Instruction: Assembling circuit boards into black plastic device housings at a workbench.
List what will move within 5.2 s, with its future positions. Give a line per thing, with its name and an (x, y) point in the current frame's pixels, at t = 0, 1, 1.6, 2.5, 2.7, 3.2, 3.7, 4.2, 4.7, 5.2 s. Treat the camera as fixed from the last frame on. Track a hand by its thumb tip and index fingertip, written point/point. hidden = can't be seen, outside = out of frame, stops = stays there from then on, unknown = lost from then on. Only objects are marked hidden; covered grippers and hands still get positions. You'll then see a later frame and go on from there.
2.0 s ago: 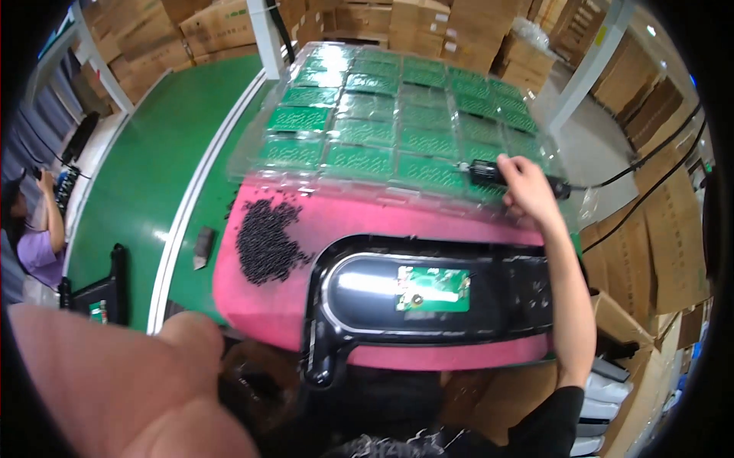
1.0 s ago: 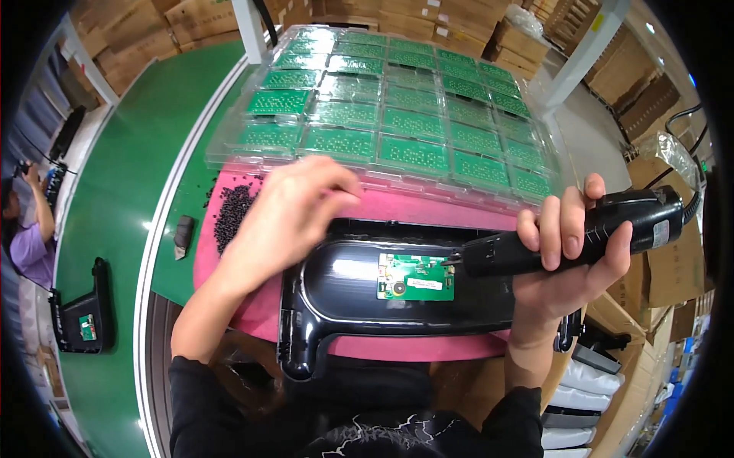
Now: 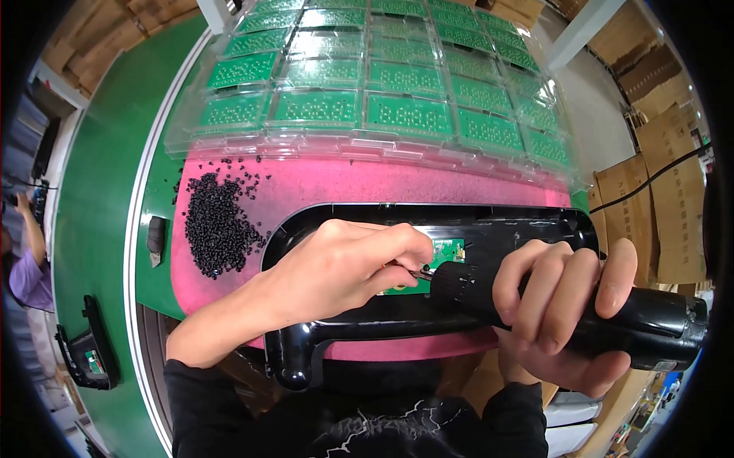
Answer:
black electric screwdriver: (568, 307) (582, 251) (579, 231) (551, 288) (547, 279) (515, 252) (506, 250) (541, 290) (537, 297) (505, 320)
left hand: (410, 280)/(419, 258) (357, 275)/(395, 263) (365, 273)/(392, 261) (397, 274)/(407, 254) (389, 273)/(397, 259) (368, 247)/(365, 237) (375, 259)/(373, 247) (398, 268)/(396, 254) (398, 278)/(400, 263) (388, 242)/(395, 226)
right hand: (619, 381)/(616, 290) (582, 265)/(561, 215) (564, 256)/(537, 196) (613, 378)/(602, 256) (595, 370)/(569, 242) (486, 278)/(473, 201) (467, 283)/(462, 201) (584, 367)/(573, 261) (559, 383)/(544, 271) (414, 389)/(445, 294)

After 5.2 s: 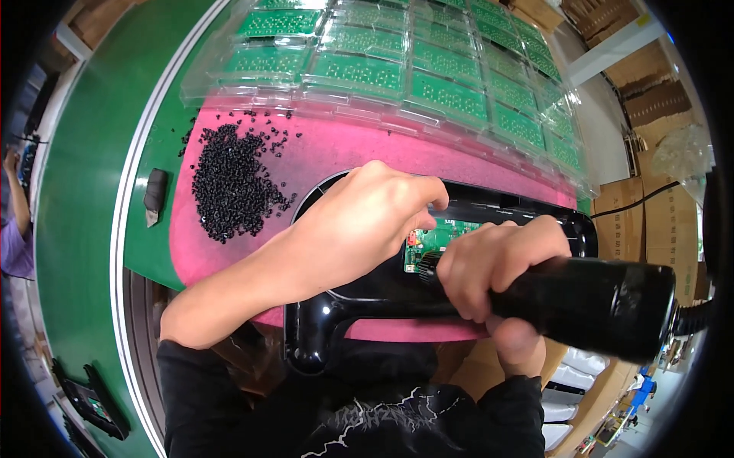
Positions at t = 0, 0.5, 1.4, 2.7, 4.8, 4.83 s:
black electric screwdriver: (556, 298) (577, 292) (610, 293) (556, 203) stops
black plastic housing with circuit board: (443, 252) (443, 252) (454, 256) (450, 242) (62, 261) (62, 261)
left hand: (425, 219)/(434, 204) (431, 260)/(455, 234) (428, 255)/(432, 182) (374, 189)/(368, 171) (436, 202)/(500, 181) (450, 201)/(502, 179)
right hand: (506, 359)/(511, 270) (619, 364)/(613, 279) (606, 306)/(592, 255) (649, 238)/(642, 206) (585, 295)/(576, 270) (575, 284)/(566, 259)

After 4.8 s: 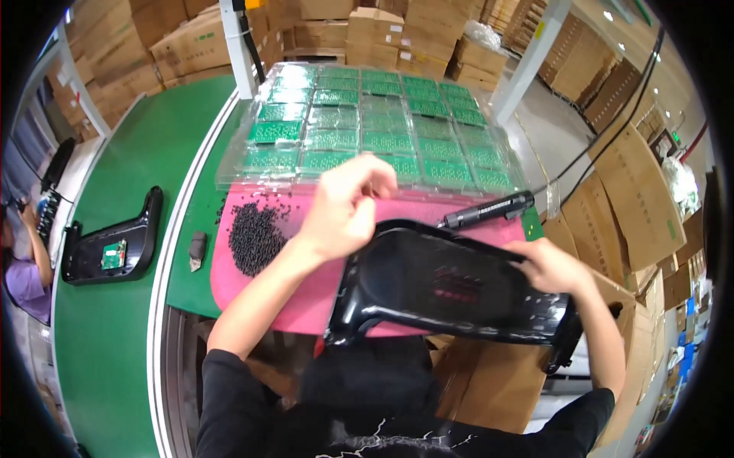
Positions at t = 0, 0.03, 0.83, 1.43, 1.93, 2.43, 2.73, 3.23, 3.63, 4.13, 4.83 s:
black electric screwdriver: (487, 211) (487, 211) (487, 211) (487, 211) (487, 211) (487, 211) (487, 211) (487, 211) (487, 211) (477, 185) (486, 226)
black plastic housing: (453, 286) (449, 283) (418, 276) (407, 274) stops
green circuit board: hidden hidden (429, 107) (446, 221) (420, 299) (405, 272) (404, 272) (407, 271) (402, 263) stops
left hand: (356, 203)/(380, 183) (369, 206)/(392, 187) (365, 235)/(367, 223) (397, 246)/(397, 184) (374, 299)/(403, 254) (367, 287)/(382, 245) (367, 290)/(380, 247) (371, 289)/(381, 248) (289, 215)/(289, 197) (280, 211)/(283, 203) (390, 253)/(395, 243)
right hand: (530, 269)/(512, 252) (517, 263)/(502, 247) (439, 118)/(426, 91) (429, 232)/(457, 151) (461, 290)/(456, 282) (437, 295)/(438, 250) (437, 295)/(437, 251) (443, 296)/(440, 249) (523, 214)/(531, 185) (492, 170)/(492, 159) (550, 204)/(511, 163)

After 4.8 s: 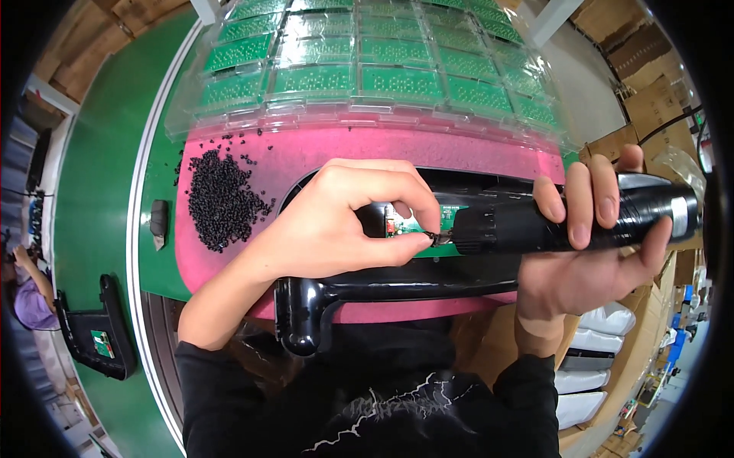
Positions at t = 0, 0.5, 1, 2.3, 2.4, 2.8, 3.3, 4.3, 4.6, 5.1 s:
black electric screwdriver: (573, 220) (570, 244) (567, 228) (572, 200) (567, 195) (568, 187) (565, 261) (511, 174) (511, 160) (520, 174)
left hand: (417, 239)/(425, 225) (412, 236)/(419, 224) (404, 228)/(411, 215) (398, 247)/(402, 234) (397, 247)/(401, 235) (396, 240)/(395, 231) (416, 247)/(420, 232) (377, 189)/(374, 183) (379, 203)/(377, 192) (387, 218)/(380, 202)
right hand: (667, 222)/(628, 132) (680, 282)/(661, 196) (675, 229)/(635, 156) (575, 176)/(562, 147) (561, 172)/(551, 145) (550, 180)/(537, 138) (659, 304)/(654, 225) (460, 168)/(459, 125) (441, 158)/(445, 114) (515, 174)/(468, 124)

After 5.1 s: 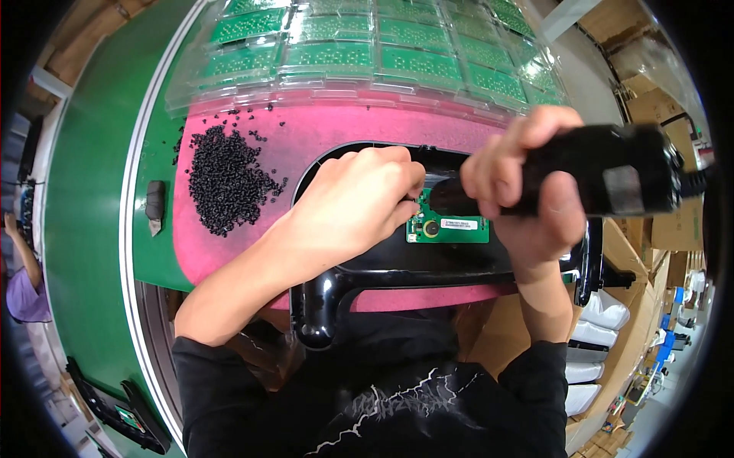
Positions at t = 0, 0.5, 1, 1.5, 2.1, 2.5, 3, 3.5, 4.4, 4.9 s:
black electric screwdriver: (562, 177) (578, 213) (567, 234) (558, 237) (581, 254) (600, 253) (605, 240) (599, 229) (557, 147) (557, 147)
black plastic housing: (447, 222) (447, 222) (447, 222) (447, 222) (447, 222) (447, 222) (447, 222) (447, 222) (457, 208) (456, 246)
green circuit board: (447, 218) (447, 218) (447, 218) (447, 218) (447, 218) (447, 218) (447, 218) (447, 218) (440, 204) (414, 250)
left hand: (411, 205)/(405, 188) (436, 218)/(440, 201) (439, 177)/(425, 172) (424, 190)/(426, 177) (432, 229)/(436, 211) (443, 228)/(444, 209) (408, 370)/(398, 358) (405, 403)/(403, 396) (364, 157)/(374, 125) (316, 221)/(307, 197)
right hand: (581, 186)/(528, 124) (673, 213)/(637, 156) (614, 254)/(565, 178) (535, 303)/(507, 200) (653, 340)/(650, 228) (649, 320)/(642, 228) (610, 248)/(586, 196) (603, 249)/(574, 189) unknown

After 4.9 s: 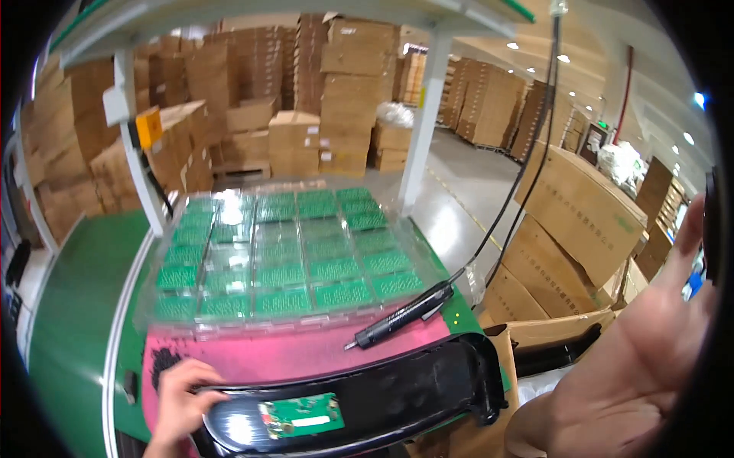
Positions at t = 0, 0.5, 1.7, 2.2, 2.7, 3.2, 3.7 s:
black plastic housing: (338, 410) (63, 272) hidden hidden hidden (66, 406) (66, 406)
black plastic housing: hidden hidden (545, 349) (548, 352) (571, 326) (412, 360) (325, 393)
green circuit board: (302, 416) (75, 331) hidden hidden hidden (70, 414) (70, 414)
left hand: (227, 397)/(218, 382) (81, 404)/(74, 391) (99, 362)/(94, 354) (124, 330)/(118, 315) (166, 353)/(158, 328) (250, 341)/(249, 312) (273, 362)/(267, 354)
right hand: outside outside/(393, 448) (577, 339)/(597, 339) (537, 337)/(542, 345) (585, 305)/(582, 311) (508, 404)/(521, 405) (387, 255)/(386, 242)

